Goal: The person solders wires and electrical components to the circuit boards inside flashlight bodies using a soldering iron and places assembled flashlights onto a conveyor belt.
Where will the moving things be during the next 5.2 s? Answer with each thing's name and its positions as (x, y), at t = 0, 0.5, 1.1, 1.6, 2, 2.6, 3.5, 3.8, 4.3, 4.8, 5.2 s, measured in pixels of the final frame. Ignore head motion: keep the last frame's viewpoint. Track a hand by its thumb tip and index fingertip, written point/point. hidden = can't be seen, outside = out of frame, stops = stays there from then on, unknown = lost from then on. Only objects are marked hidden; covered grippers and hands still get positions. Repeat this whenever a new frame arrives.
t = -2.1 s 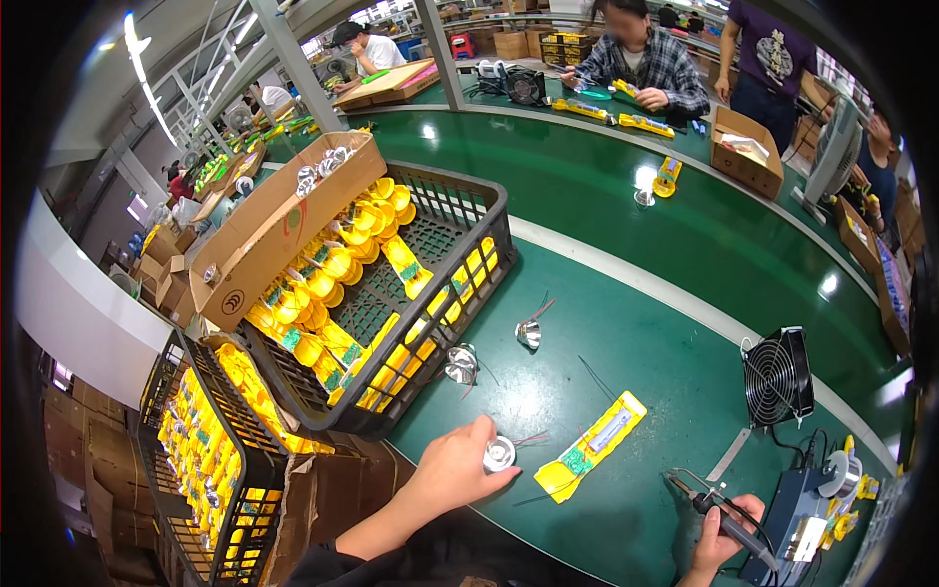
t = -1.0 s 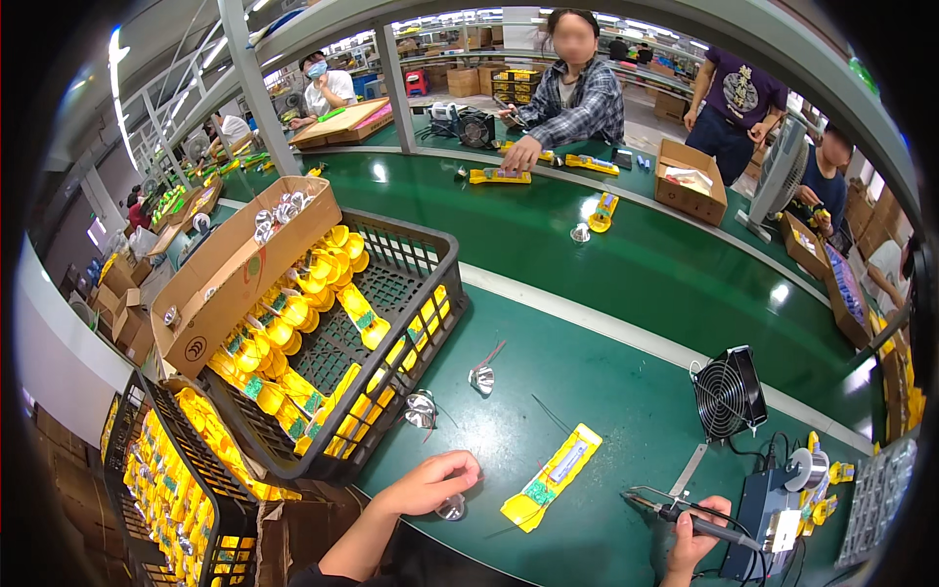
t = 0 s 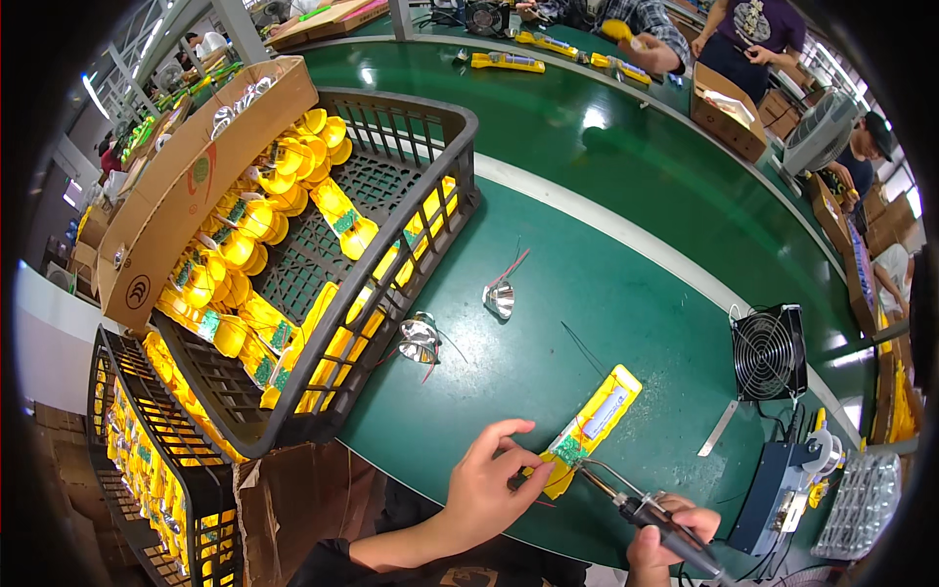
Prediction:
soldering iron: (668, 531) (649, 528) (646, 526) (645, 525) (643, 523) (646, 523) (649, 523) (649, 522) (647, 522) (654, 526) (663, 527)
left hand: (543, 468)/(536, 464) (553, 467)/(544, 464) (552, 465)/(545, 463) (552, 463)/(545, 460) (553, 465)/(543, 461) (553, 463)/(546, 459) (550, 463)/(544, 460) (550, 462)/(542, 459) (552, 464)/(545, 460) (552, 466)/(541, 463) (531, 493)/(541, 476)
right hand: (642, 527)/(684, 513) (616, 525)/(658, 512) (617, 517)/(658, 508) (620, 517)/(661, 507) (619, 516)/(658, 507) (618, 517)/(659, 506) (621, 517)/(661, 505) (622, 517)/(663, 504) (612, 526)/(658, 505) (624, 528)/(669, 510) (639, 532)/(680, 514)

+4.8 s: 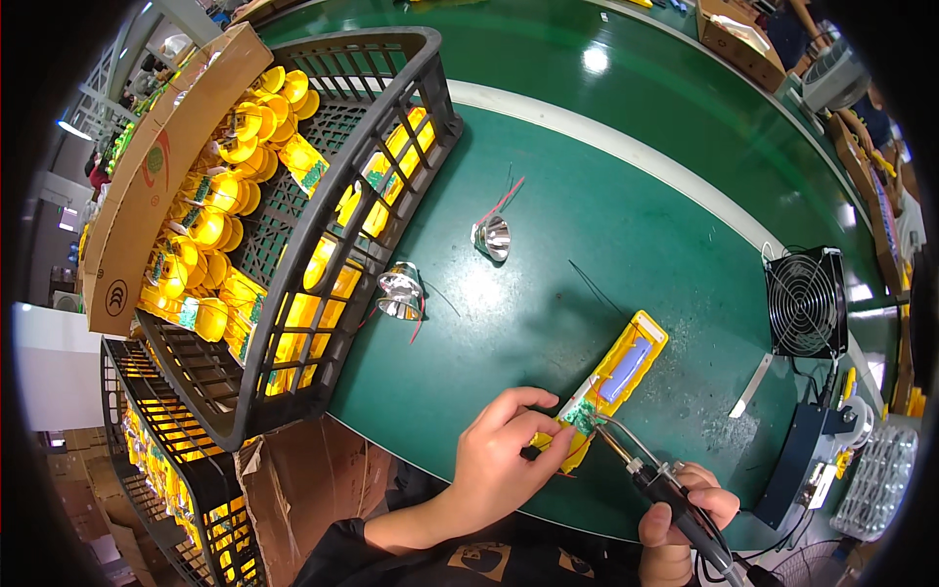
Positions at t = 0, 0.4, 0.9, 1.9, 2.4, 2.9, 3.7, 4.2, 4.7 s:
soldering iron: (679, 509) (689, 512) (691, 516) (665, 522) (664, 520) (664, 520) (662, 518) (662, 518) (672, 519)
left hand: (564, 434)/(552, 432) (541, 467)/(551, 450) (532, 479)/(537, 465) (558, 444)/(557, 445) stops
right hand: (645, 511)/(698, 491) (662, 518)/(709, 495) (664, 512)/(714, 499) (634, 515)/(683, 510) (631, 514)/(681, 509) (631, 514)/(681, 508) (630, 515)/(680, 509) (632, 513)/(682, 509) (638, 531)/(692, 517)

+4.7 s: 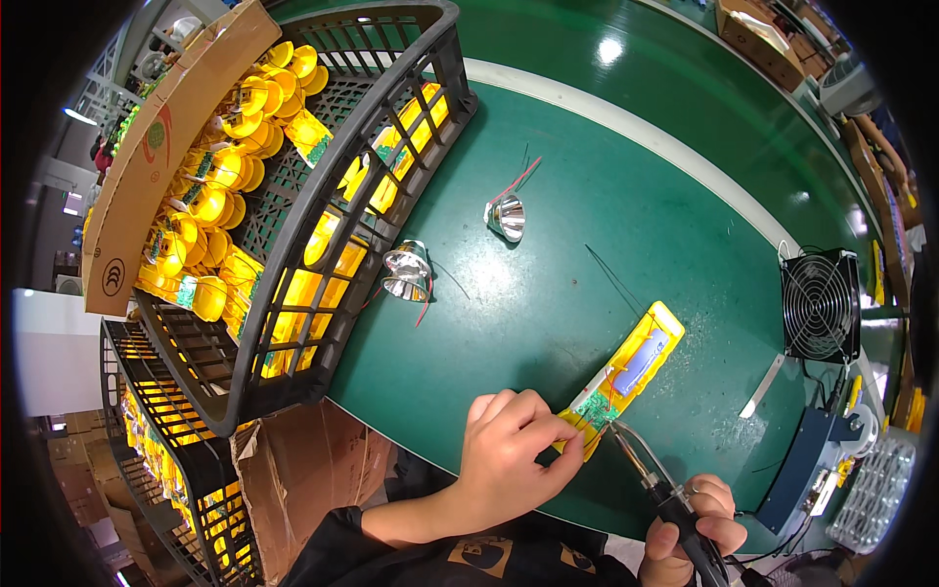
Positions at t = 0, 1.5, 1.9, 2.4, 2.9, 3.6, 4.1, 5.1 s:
soldering iron: (681, 521) (800, 537) (804, 518) (779, 502) (730, 486) (726, 485) (714, 489) (698, 490)
yellow flashlight body: (621, 379) (595, 455) (541, 450) (558, 434) (555, 440) stops
silver reflector with wires: hidden (556, 352) (613, 350) stops
left hand: (569, 436)/(566, 438) (553, 431)/(597, 417) (579, 434)/(605, 435) (552, 474)/(563, 466) (555, 465)/(551, 462) (557, 480)/(559, 464) (555, 465)/(543, 467) (553, 468)/(544, 467)
right hand: (646, 532)/(702, 520) (808, 540)/(824, 524) (813, 514)/(828, 497) (785, 498)/(805, 472) (716, 481)/(748, 453) (716, 478)/(745, 453) (701, 491)/(731, 455) (680, 486)/(719, 456)

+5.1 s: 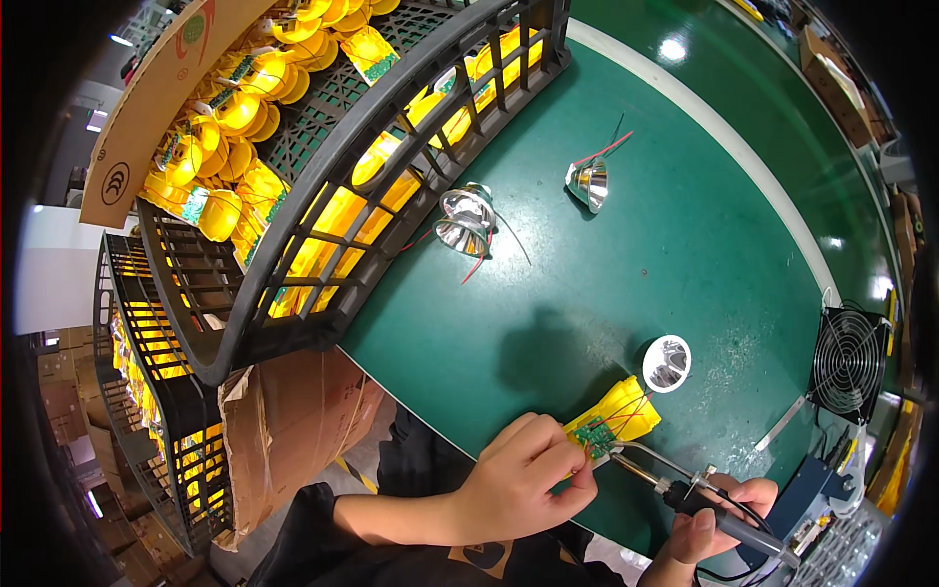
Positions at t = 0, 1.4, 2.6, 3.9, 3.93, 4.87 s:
soldering iron: (716, 517) (712, 523) (742, 530) (757, 519) (758, 520) (733, 495)
yellow flashlight body: (584, 437) (586, 439) (591, 413) (591, 403) stops
left hand: (579, 466)/(573, 466) (579, 464)/(576, 463) (568, 432)/(577, 426) (574, 446)/(582, 439) (577, 441)/(583, 435) (582, 431)/(584, 432)
right hand: (704, 509)/(739, 485) (686, 524)/(730, 499) (737, 527)/(765, 504) (752, 513)/(776, 488) (755, 512)/(778, 488) (716, 489)/(752, 467)

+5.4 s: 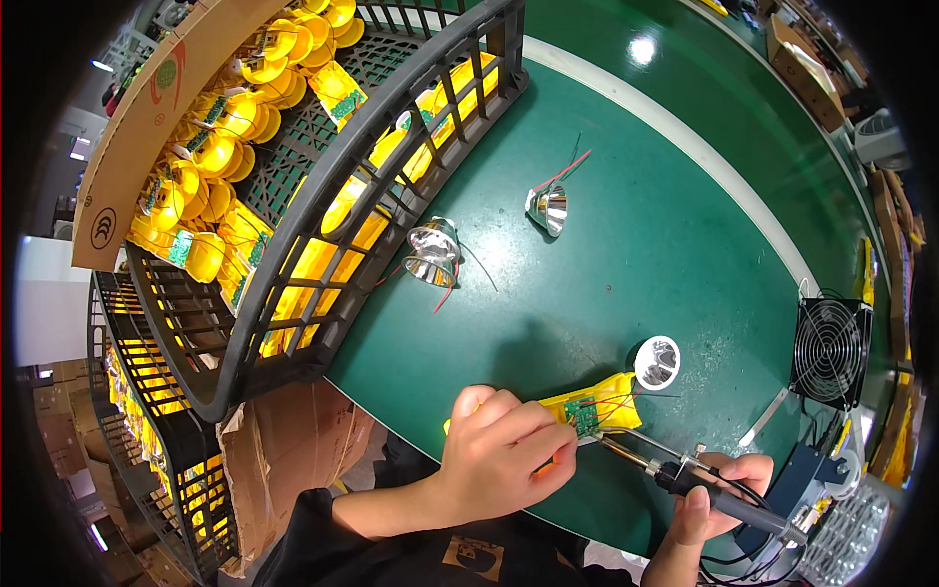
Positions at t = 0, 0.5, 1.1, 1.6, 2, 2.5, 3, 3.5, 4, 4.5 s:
soldering iron: (710, 495) (710, 493) (710, 495) (725, 499) (728, 502) (726, 509) (734, 505) (743, 523) (721, 512) (717, 502)
yellow flashlight body: (565, 415) (565, 414) (567, 414) (567, 413) (567, 415) (562, 415) (557, 413) (560, 420) (720, 107) (652, 30)
silver reflector with wires: (657, 362) (657, 362) (657, 362) (657, 362) (657, 362) (657, 362) (657, 362) (657, 362) (754, 107) (661, 8)
left hand: (557, 442)/(560, 443) (556, 440)/(564, 438) (556, 438)/(564, 437) (556, 440)/(564, 437) (553, 441)/(562, 436) (545, 443)/(550, 438) (528, 443)/(529, 439) (523, 442)/(526, 418) (715, 135)/(698, 98) (782, 118)/(781, 83)
right hand: (691, 489)/(730, 468) (692, 487)/(726, 466) (694, 488)/(732, 466) (713, 497)/(742, 466) (718, 501)/(750, 472) (720, 503)/(748, 483) (721, 498)/(747, 471) (737, 514)/(758, 492) (724, 515)/(732, 508) (712, 503)/(723, 505)

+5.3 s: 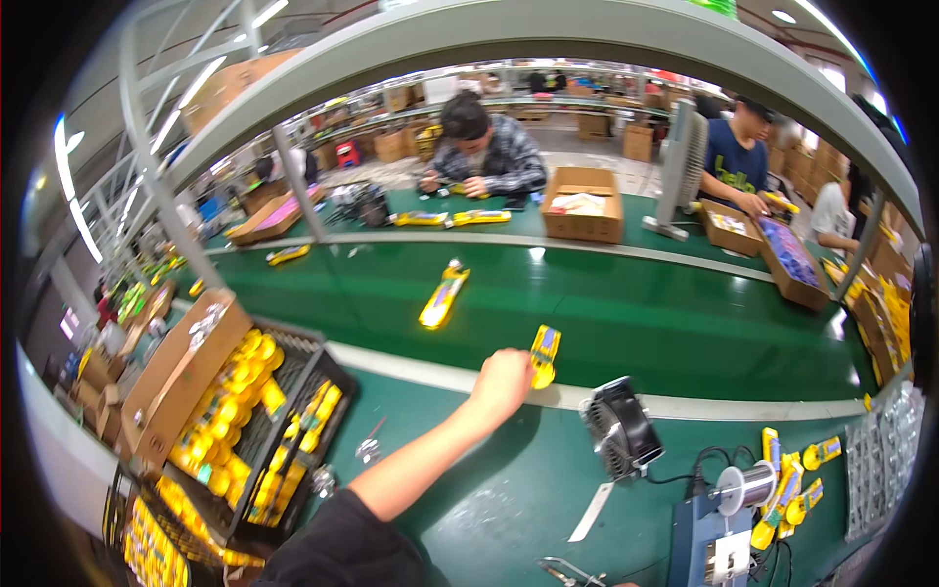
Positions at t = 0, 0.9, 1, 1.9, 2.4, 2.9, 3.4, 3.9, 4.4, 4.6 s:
soldering iron: (575, 577) outside outside outside outside outside outside (599, 578) (581, 555) (580, 556)
yellow flashlight body: (544, 355) (435, 536) stops
small white component: hidden hidden hidden hidden hidden hidden hidden (446, 468) (459, 486) (465, 493)
left hand: (532, 367)/(524, 372) (364, 475)/(355, 469) (391, 496)/(378, 490) (444, 493)/(453, 488) (444, 496)/(450, 491) (452, 495)/(452, 488) (452, 495)/(454, 490) (438, 473)/(434, 467) (451, 484)/(454, 481) (458, 486)/(461, 482)
right hand: outside/(615, 586) outside outside outside outside outside/(642, 586) outside/(640, 586) (586, 576)/(614, 555) (559, 546)/(580, 528) (561, 547)/(582, 529)

